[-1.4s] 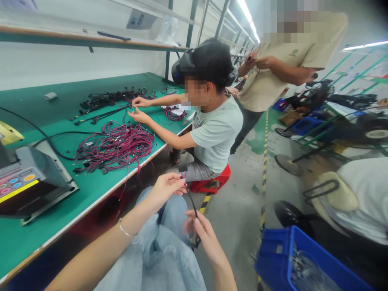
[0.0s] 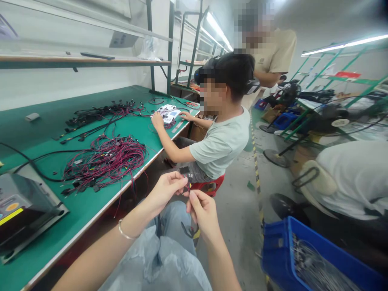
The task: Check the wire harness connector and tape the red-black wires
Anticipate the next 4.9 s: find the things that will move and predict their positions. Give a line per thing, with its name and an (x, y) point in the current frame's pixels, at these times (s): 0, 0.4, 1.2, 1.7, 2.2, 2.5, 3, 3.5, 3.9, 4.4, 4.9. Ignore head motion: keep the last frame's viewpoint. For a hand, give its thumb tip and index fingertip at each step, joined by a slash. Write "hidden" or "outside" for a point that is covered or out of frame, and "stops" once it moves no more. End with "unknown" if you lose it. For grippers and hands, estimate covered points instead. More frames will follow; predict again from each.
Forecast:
black sleeved wire harness with connector: (190, 199) (188, 198) (186, 200) (185, 206) stops
left hand: (189, 179)/(184, 183) (185, 175)/(189, 176) (188, 188)/(184, 188) (183, 185)/(181, 188) (183, 183)/(184, 188) (183, 186)/(183, 191) (183, 184)/(183, 190) (183, 185)/(183, 191) (184, 187)/(184, 194) (184, 187)/(184, 193) (182, 190)/(183, 193)
right hand: (190, 191)/(182, 194) (188, 191)/(182, 197) (186, 192)/(181, 198) (180, 199)/(180, 199) (185, 196)/(179, 196) (184, 195)/(182, 203) (185, 196)/(181, 196) (183, 196)/(181, 205) (184, 195)/(183, 205) (184, 194)/(182, 203) (184, 197)/(181, 202)

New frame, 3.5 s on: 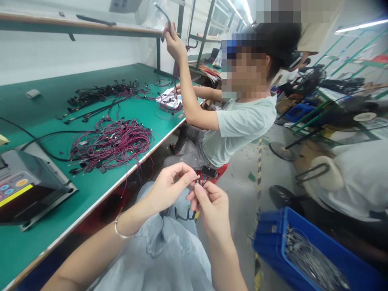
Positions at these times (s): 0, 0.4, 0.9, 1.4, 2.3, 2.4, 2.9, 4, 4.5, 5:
left hand: (195, 173)/(194, 179) (197, 175)/(195, 182) (196, 176)/(196, 181) (194, 179)/(195, 182) (193, 185)/(194, 188) (193, 184)/(195, 186) (192, 177)/(192, 183) (187, 174)/(187, 180) (188, 177)/(187, 183) (186, 172)/(185, 179)
right hand: (195, 184)/(191, 193) (196, 183)/(194, 193) (196, 183)/(193, 191) (196, 185)/(192, 190) (194, 189)/(188, 193) (194, 189)/(188, 194) (191, 185)/(191, 198) (190, 183)/(188, 185) (190, 183)/(189, 188) (188, 182)/(186, 191)

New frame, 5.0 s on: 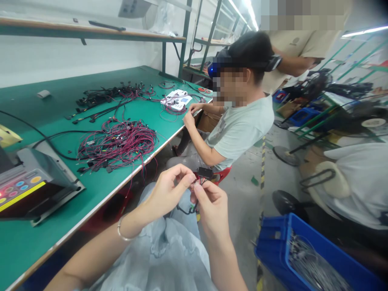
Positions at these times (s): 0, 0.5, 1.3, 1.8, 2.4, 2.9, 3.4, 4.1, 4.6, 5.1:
black sleeved wire harness with connector: (198, 194) (197, 194) (194, 195) (195, 194) (197, 195) (195, 194) (194, 194) (192, 186) (190, 190) (188, 188)
left hand: (193, 175)/(192, 181) (193, 173)/(192, 179) (193, 169)/(187, 177) (194, 172)/(190, 180) (194, 180)/(193, 183) (194, 179)/(194, 183) (192, 177)/(191, 185) (194, 199)/(199, 197) (193, 206)/(198, 216) (192, 203)/(197, 213)
right hand: (195, 184)/(193, 193) (194, 184)/(191, 187) (196, 184)/(185, 182) (194, 182)/(191, 189) (193, 184)/(191, 193) (191, 183)/(189, 197) (190, 184)/(195, 201) (195, 166)/(188, 162) (189, 177)/(190, 169) (190, 173)/(187, 172)

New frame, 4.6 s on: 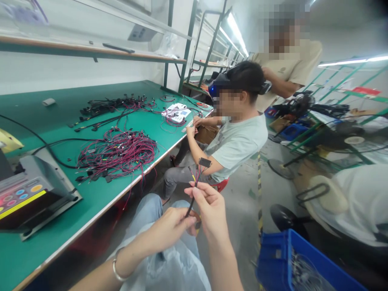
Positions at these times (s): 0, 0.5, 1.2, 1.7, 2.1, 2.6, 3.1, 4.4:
black sleeved wire harness with connector: (193, 201) (192, 200) (188, 198) (188, 205) (185, 212) (196, 227) (187, 198) (186, 201)
left hand: (196, 218)/(200, 229) (195, 216)/(199, 225) (187, 178)/(185, 187) (190, 182)/(185, 187) (187, 177)/(183, 184) (192, 177)/(195, 180) (189, 180)/(184, 184) (186, 164)/(178, 171)
right hand: (193, 188)/(192, 181) (194, 185)/(191, 184) (189, 189)/(194, 181) (192, 185)/(195, 186) (191, 184)/(193, 186) (193, 187)/(201, 192) (190, 182)/(191, 179) (188, 177)/(185, 185)

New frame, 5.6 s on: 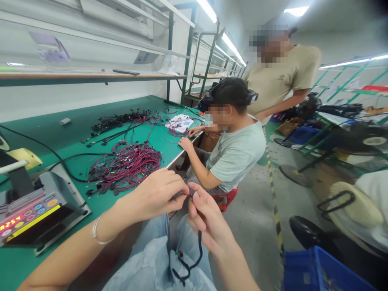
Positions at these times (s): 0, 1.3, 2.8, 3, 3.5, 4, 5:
black sleeved wire harness with connector: (199, 232) (204, 208) (227, 192) (231, 174) (216, 171) (218, 177) (223, 197)
left hand: (183, 193)/(184, 195) (199, 174)/(200, 174) (230, 167)/(226, 171) (225, 167)/(221, 173) (212, 166)/(211, 172) (213, 172)/(212, 179) (204, 181)/(209, 189)
right hand: (193, 191)/(189, 186) (203, 188)/(200, 183) (228, 174)/(223, 177) (225, 173)/(220, 179) (216, 176)/(211, 183) (215, 178)/(209, 182) (237, 170)/(236, 169)

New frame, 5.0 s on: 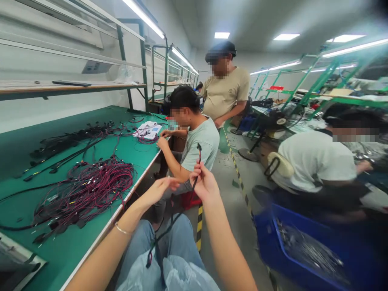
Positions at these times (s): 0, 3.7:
black sleeved wire harness with connector: (193, 188) (221, 203)
left hand: (175, 180)/(181, 186) (185, 217)/(188, 216)
right hand: (200, 162)/(198, 162) (224, 167)/(224, 169)

